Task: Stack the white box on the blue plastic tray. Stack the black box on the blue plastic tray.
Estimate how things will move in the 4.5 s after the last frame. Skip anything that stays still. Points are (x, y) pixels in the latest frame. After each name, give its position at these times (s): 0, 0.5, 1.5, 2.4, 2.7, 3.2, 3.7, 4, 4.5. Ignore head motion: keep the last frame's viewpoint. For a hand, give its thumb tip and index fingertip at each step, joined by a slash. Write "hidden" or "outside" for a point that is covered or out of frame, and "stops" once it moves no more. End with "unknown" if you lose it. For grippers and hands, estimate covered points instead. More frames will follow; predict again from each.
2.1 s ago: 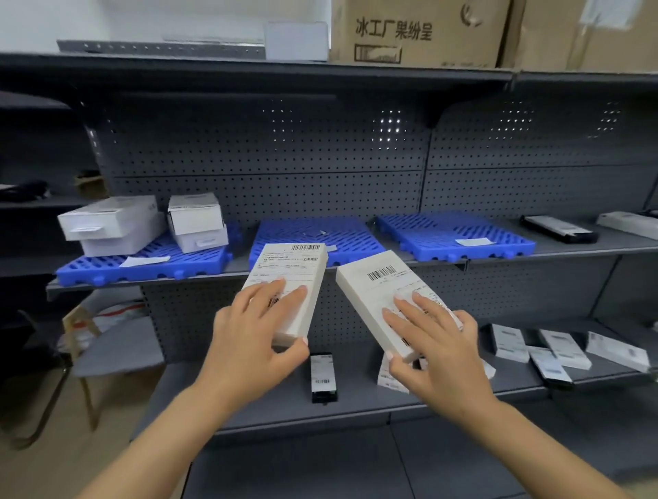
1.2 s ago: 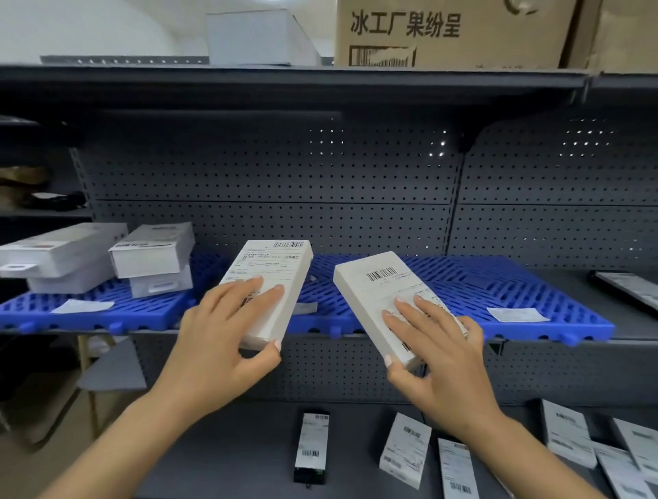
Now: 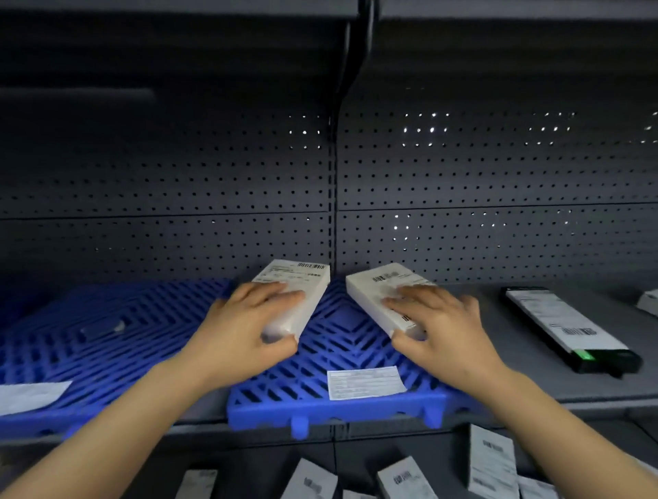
white box with barcode label: (291, 296) (300, 312) (287, 315) stops
black box with white label: (359, 495) (359, 495) (359, 495) (359, 495) (359, 495) outside outside outside outside
black box with white label: (538, 489) (538, 489) (538, 489) (538, 489) (538, 489) outside outside outside outside
left hand: (293, 337)/(306, 288) (320, 354)/(318, 305) outside outside outside outside outside outside outside
right hand: (395, 331)/(383, 304) (411, 345)/(399, 304) outside outside outside outside outside outside outside

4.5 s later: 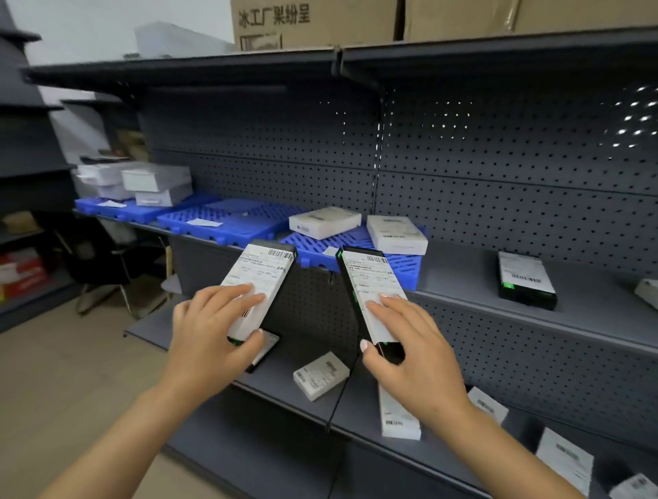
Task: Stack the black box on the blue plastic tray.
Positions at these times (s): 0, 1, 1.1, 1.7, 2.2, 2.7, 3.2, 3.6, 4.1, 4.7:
black box with white label: (255, 288) (206, 189) (211, 191) (216, 200) (217, 206) stops
black box with white label: (374, 298) (258, 207) (260, 208) (257, 212) (261, 216) stops
black box with white label: (263, 348) (263, 348) (263, 348) (263, 348) (263, 348) (263, 348) (263, 348) (259, 343) (275, 336) (324, 320)
left hand: (259, 330)/(263, 301) (192, 199)/(204, 190) (196, 198)/(210, 191) (203, 199)/(214, 196) (194, 285)/(205, 270) (225, 362)/(232, 348) (260, 364)/(263, 343) (248, 363)/(259, 353) (256, 358)/(274, 347) (299, 354)/(324, 330)
right hand: (365, 344)/(365, 301) (229, 210)/(240, 195) (231, 209)/(240, 195) (219, 206)/(236, 197) (221, 300)/(230, 283) (258, 375)/(271, 356) (287, 382)/(298, 363) (291, 383)/(305, 364) (298, 384)/(314, 359) (396, 395)/(416, 355)

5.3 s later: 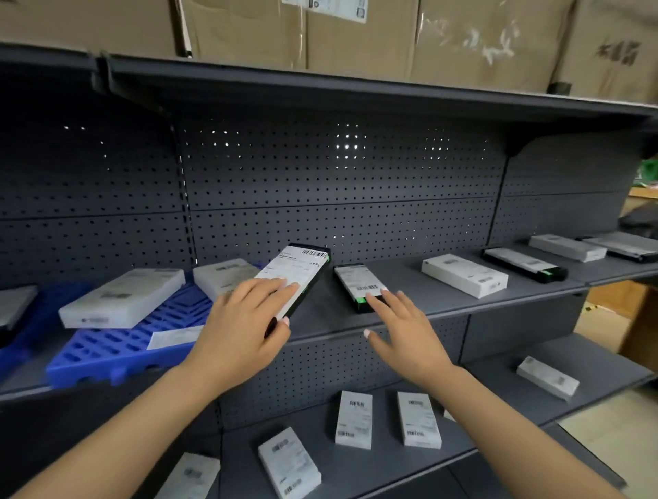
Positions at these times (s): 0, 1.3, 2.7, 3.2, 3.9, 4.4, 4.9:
black box with white label: (290, 281) (119, 310) outside outside stops
black box with white label and green sticker: (362, 286) (254, 277) outside outside stops
left hand: (283, 318)/(292, 289) (103, 368)/(118, 318) outside (26, 325)/(82, 260) (488, 335)/(481, 280) (529, 291)/(518, 259) (521, 277)/(480, 256)
right hand: (367, 328)/(368, 291) (262, 322)/(260, 287) outside (125, 350)/(159, 304) (554, 379)/(551, 326) (603, 316)/(587, 285) (598, 295)/(585, 271)

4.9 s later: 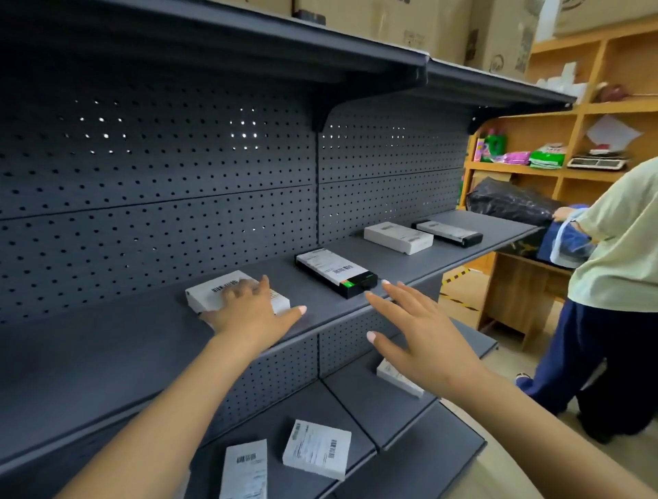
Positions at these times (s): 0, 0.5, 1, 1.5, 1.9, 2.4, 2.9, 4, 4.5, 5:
white box with barcode label: (234, 297) (280, 251) (340, 239) (320, 250) (266, 287) hidden hidden hidden outside outside
white box with barcode label: (398, 238) (398, 238) (398, 238) (396, 235) (354, 235) (46, 415) hidden outside outside outside
left hand: (303, 304)/(263, 275) (330, 258)/(298, 232) (390, 243)/(352, 224) (371, 258)/(338, 236) (338, 298)/(290, 265) unknown
right hand: (369, 332)/(364, 291) (416, 269)/(404, 242) (417, 239)/(407, 222) (410, 245)/(397, 238) (385, 255)/(364, 243) outside unknown

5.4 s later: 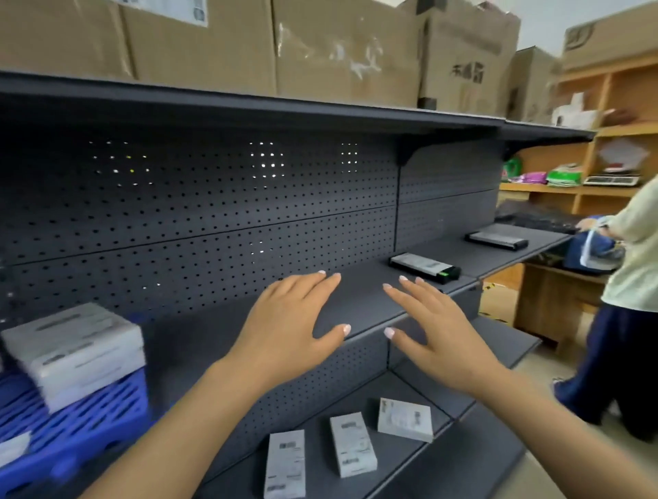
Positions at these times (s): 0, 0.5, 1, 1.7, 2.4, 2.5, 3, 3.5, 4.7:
black box with white label and green sticker: (424, 266) (424, 266) (424, 266) (450, 248) (474, 243) (473, 244) (461, 254) (433, 334) outside
black box with white label: (497, 240) (497, 240) (497, 240) (497, 240) (490, 243) (488, 243) (475, 237) (452, 280) outside
left hand: (348, 321)/(340, 265) (499, 297)/(479, 260) (480, 273)/(460, 251) (481, 258)/(466, 247) (511, 248)/(489, 239) (510, 249)/(489, 241) (504, 259)/(484, 247) (512, 335)/(473, 314) outside
right hand: (385, 329)/(384, 282) (521, 303)/(511, 270) (515, 279)/(502, 260) (510, 254)/(497, 240) (511, 250)/(499, 238) (510, 248)/(499, 237) (510, 241)/(491, 235) (505, 291)/(472, 280) (36, 406)/outside

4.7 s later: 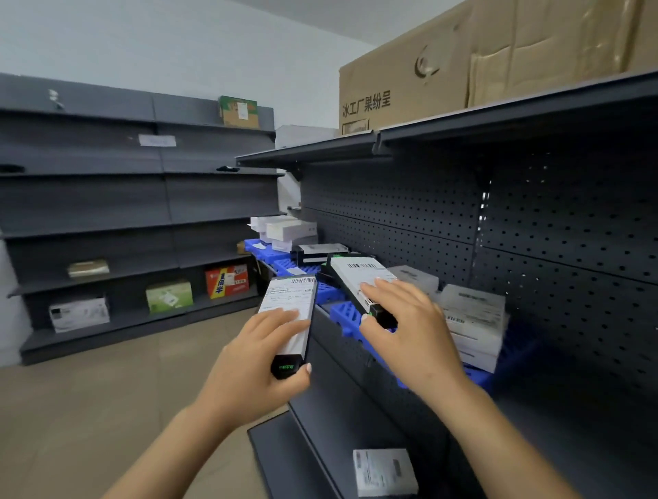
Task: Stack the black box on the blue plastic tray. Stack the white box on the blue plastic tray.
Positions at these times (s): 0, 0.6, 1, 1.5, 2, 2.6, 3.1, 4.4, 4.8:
black box with white label and green sticker: (287, 319) (273, 262) (296, 239) (319, 244) (314, 242) (314, 242) hidden hidden hidden
black box with white label: (366, 286) (322, 253) (338, 246) (346, 251) (348, 255) (348, 255) hidden hidden hidden
left hand: (304, 368)/(310, 324) (271, 280)/(280, 261) (285, 249)/(297, 236) (304, 247)/(320, 241) (291, 247)/(306, 232) (292, 351)/(313, 331) outside outside outside
right hand: (367, 316)/(358, 285) (309, 264)/(314, 248) (318, 250)/(326, 241) (319, 255)/(335, 250) (302, 250)/(322, 240) (295, 377)/(323, 355) outside outside outside

